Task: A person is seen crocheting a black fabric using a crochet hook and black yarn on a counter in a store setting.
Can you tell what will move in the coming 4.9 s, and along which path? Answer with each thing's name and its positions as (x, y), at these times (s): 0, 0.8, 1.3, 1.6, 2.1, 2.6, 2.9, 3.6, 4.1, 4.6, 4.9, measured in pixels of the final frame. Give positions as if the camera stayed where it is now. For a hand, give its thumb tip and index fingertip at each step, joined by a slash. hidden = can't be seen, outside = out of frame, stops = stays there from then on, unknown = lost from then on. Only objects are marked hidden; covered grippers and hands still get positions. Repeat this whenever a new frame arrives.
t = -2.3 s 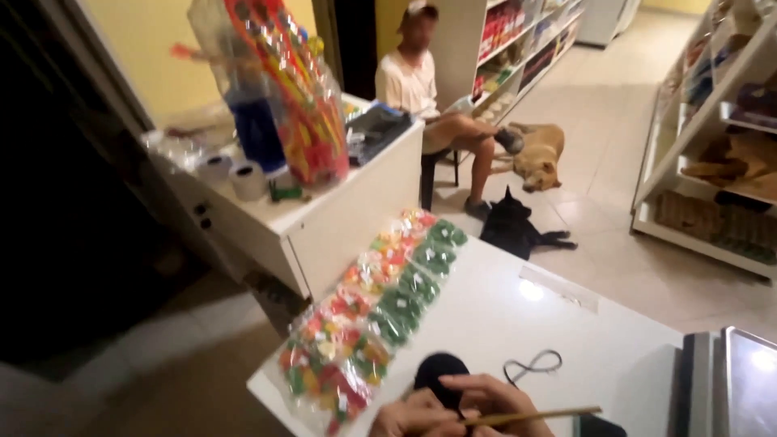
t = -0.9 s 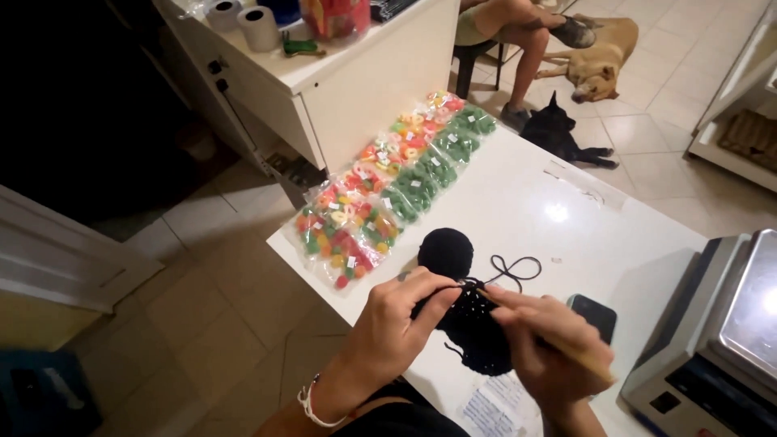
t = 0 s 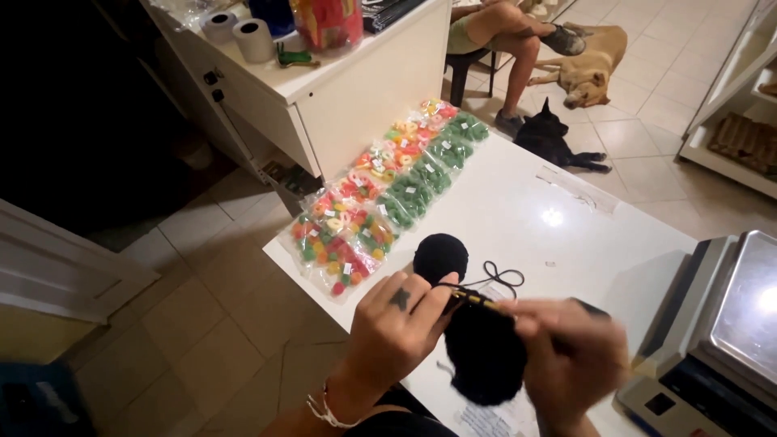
gold crochet hook: (516, 313) (574, 319) (560, 304) (605, 343) (547, 365) (599, 331) (557, 309) (556, 333) (569, 297) (592, 332) (563, 363)
black crocheted fabric: (484, 350) (512, 391) (511, 380) (518, 358) (491, 345) (512, 361) (511, 370) (498, 379) (506, 381) (509, 346) (492, 335)
left hand: (462, 288)/(444, 298) (465, 362)/(477, 356) (483, 330)/(483, 323) (495, 313)/(485, 304) (488, 310)/(479, 300) (484, 320)/(480, 322) (484, 326)/(487, 309) (482, 340)/(490, 315) (473, 344)/(479, 334) (481, 309)/(472, 298) (483, 306)/(472, 295)
right hand: (526, 315)/(524, 317) (569, 315)/(571, 312) (562, 293)/(568, 310) (580, 331)/(598, 329) (508, 340)/(522, 338) (572, 313)/(590, 320) (557, 302)/(567, 310) (539, 334)/(557, 327) (571, 289)/(575, 283) (563, 320)/(602, 327) (557, 379)/(543, 333)

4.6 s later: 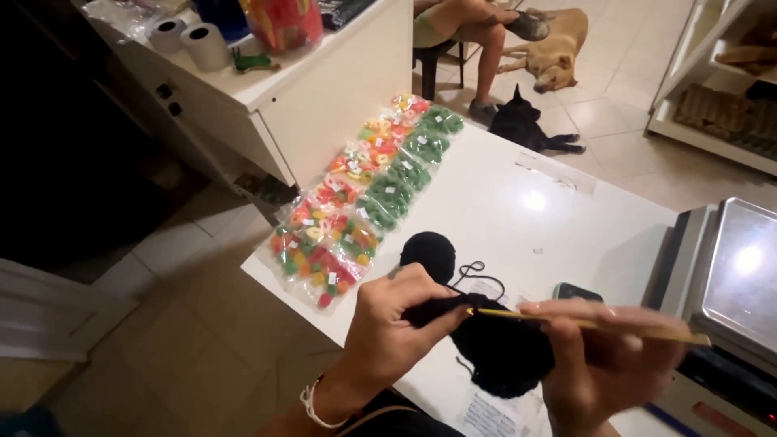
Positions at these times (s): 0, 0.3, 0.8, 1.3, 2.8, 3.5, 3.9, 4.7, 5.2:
gold crochet hook: (588, 324) (560, 360) (583, 329) (563, 342) (506, 304) (552, 268) (551, 336) (520, 321) (558, 261)
black crocheted fabric: (503, 347) (485, 337) (502, 348) (499, 351) (475, 381) (490, 339) (483, 328) (475, 341) (512, 319)
left hand: (470, 311)/(460, 300) (472, 307)/(460, 297) (469, 314)/(474, 313) (472, 298)/(466, 281) (481, 343)/(468, 346) (446, 289)/(453, 302) (446, 289)/(452, 287) (466, 306)/(472, 290) (473, 274)/(476, 278)
right hand: (556, 314)/(597, 318) (556, 378)/(537, 330) (553, 315)/(593, 322) (534, 333)/(536, 344) (515, 297)/(508, 304) (549, 261)/(556, 261) (517, 325)/(537, 324) (492, 314)/(510, 313) (558, 253)/(569, 262)

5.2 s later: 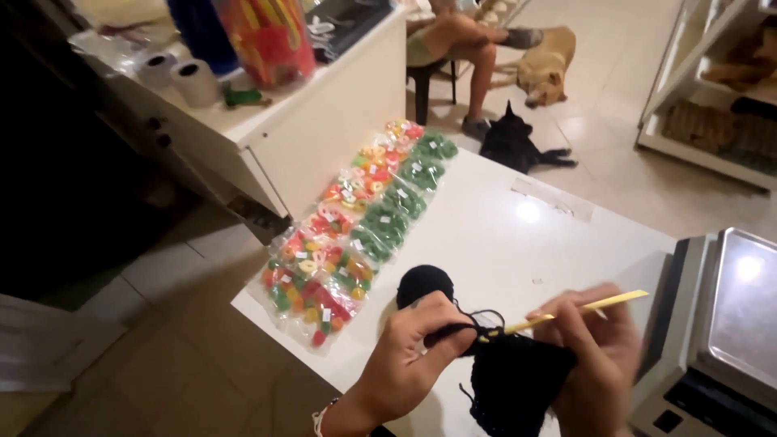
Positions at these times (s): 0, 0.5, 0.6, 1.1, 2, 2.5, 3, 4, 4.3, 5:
gold crochet hook: (562, 314) (544, 352) (539, 341) (563, 330) (561, 332) (590, 414) (585, 399) (600, 387) (607, 353) (616, 405)
black crocheted fabric: (516, 380) (500, 317) (498, 344) (512, 404) (514, 419) (500, 402) (498, 414) outside (530, 436) (528, 397)
left hand: (473, 331)/(476, 334) (482, 298)/(467, 301) (490, 316)/(486, 293) (491, 374)/(490, 359) (484, 368)/(486, 350) (479, 364)/(470, 346) (481, 371)/(487, 349) (496, 387)/(497, 373) (486, 387)/(496, 378) (494, 362)/(499, 333)
right hand: (562, 306)/(574, 315) (520, 342)/(535, 338) (523, 338)/(536, 341) (566, 325)/(571, 327) (576, 325)/(575, 339) (555, 398)/(586, 397) (557, 394)/(584, 392) (585, 386)/(609, 379) (611, 348)/(613, 346) (583, 380)/(619, 388)

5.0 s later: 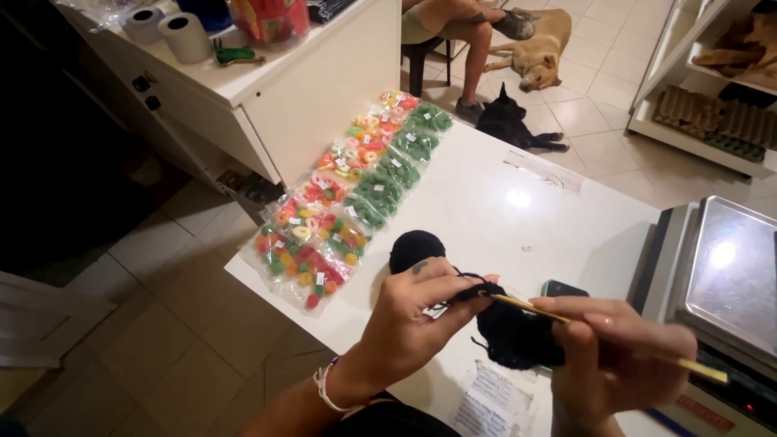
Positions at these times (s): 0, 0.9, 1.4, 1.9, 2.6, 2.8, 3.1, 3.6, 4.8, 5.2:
gold crochet hook: (601, 334) (528, 358) (531, 352) (545, 358) (580, 359) (550, 358) (522, 360) (559, 324) (515, 345) (539, 289)
black crocheted fabric: (518, 331) (486, 324) (476, 323) (480, 327) (494, 338) (487, 329) (487, 320) (504, 342) (494, 290) (492, 293)
left hand: (487, 302)/(492, 275) (467, 288)/(467, 269) (466, 289)/(455, 285) (465, 294)/(465, 278) (469, 295)/(466, 284) (469, 289)/(463, 280) (469, 298)/(464, 287) (484, 307)/(486, 309) (485, 259)/(464, 277) (464, 309)/(486, 280)
right hand: (571, 313)/(605, 318) (508, 359)/(531, 351) (503, 351)/(514, 340) (525, 351)/(529, 349) (551, 342)/(558, 340) (516, 361)/(528, 341) (497, 336)/(513, 332) (534, 320)/(556, 317) (504, 326)/(487, 315) (530, 302)/(543, 294)

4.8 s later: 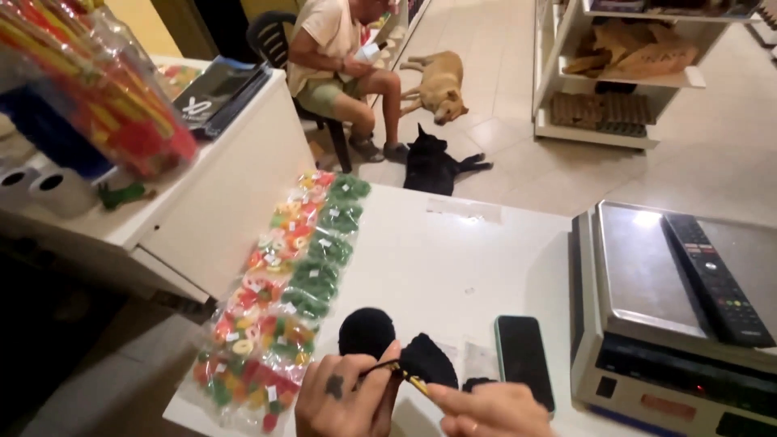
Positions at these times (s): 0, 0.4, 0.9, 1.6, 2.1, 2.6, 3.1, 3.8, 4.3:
gold crochet hook: (467, 413) (451, 373) (460, 346) (500, 332) (507, 365) outside outside (464, 430) (539, 401)
black crocheted fabric: (427, 368) (423, 375) (418, 374) (470, 433) outside outside outside outside outside
left hand: (401, 348)/(388, 373) (411, 389)/(422, 354) (415, 384)/(393, 399) (431, 406)/(430, 420) (434, 428)/(436, 415) (404, 418)/(400, 391) (398, 409)/(395, 394) (412, 419)/(414, 413) (414, 414)/(418, 397)
right hand: (450, 398)/(435, 386) (446, 390)/(456, 377) (454, 346)/(471, 342) (504, 328)/(503, 326) (505, 352)/(512, 361) outside outside (446, 430)/(461, 436) (506, 385)/(530, 392)

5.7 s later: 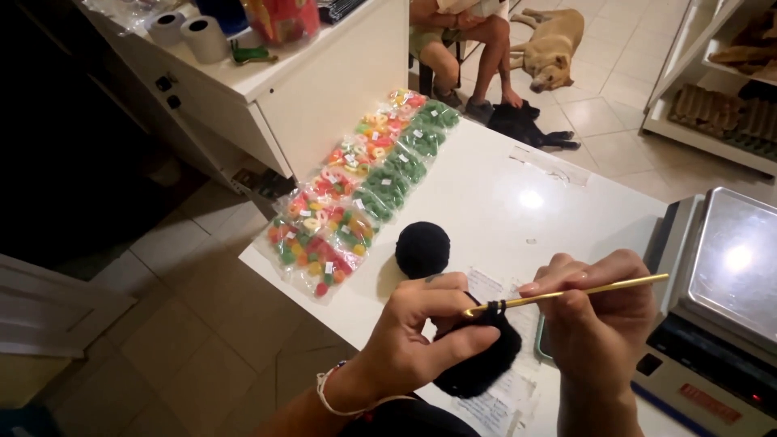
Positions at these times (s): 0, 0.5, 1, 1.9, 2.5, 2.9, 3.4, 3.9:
gold crochet hook: (566, 294) (587, 293) (572, 338) (517, 340) (595, 300) (562, 286) (485, 308) (578, 232)
black crocheted fabric: (482, 356) (464, 386) (472, 292) (467, 286) (470, 378) (459, 342) (463, 351) (505, 297)
left hand: (495, 332)/(467, 342) (474, 340)/(477, 342) (479, 293)/(475, 281) (484, 304)/(487, 278) (477, 349)/(491, 325) (473, 296)/(481, 280) (454, 292)/(467, 249) (451, 339)/(431, 332)
right hand: (568, 292)/(574, 290) (591, 292)/(598, 288) (559, 340)/(573, 337) (494, 348)/(508, 343) (594, 295)/(612, 291) (549, 286)/(556, 281) (466, 309)/(466, 295) (572, 234)/(582, 231)

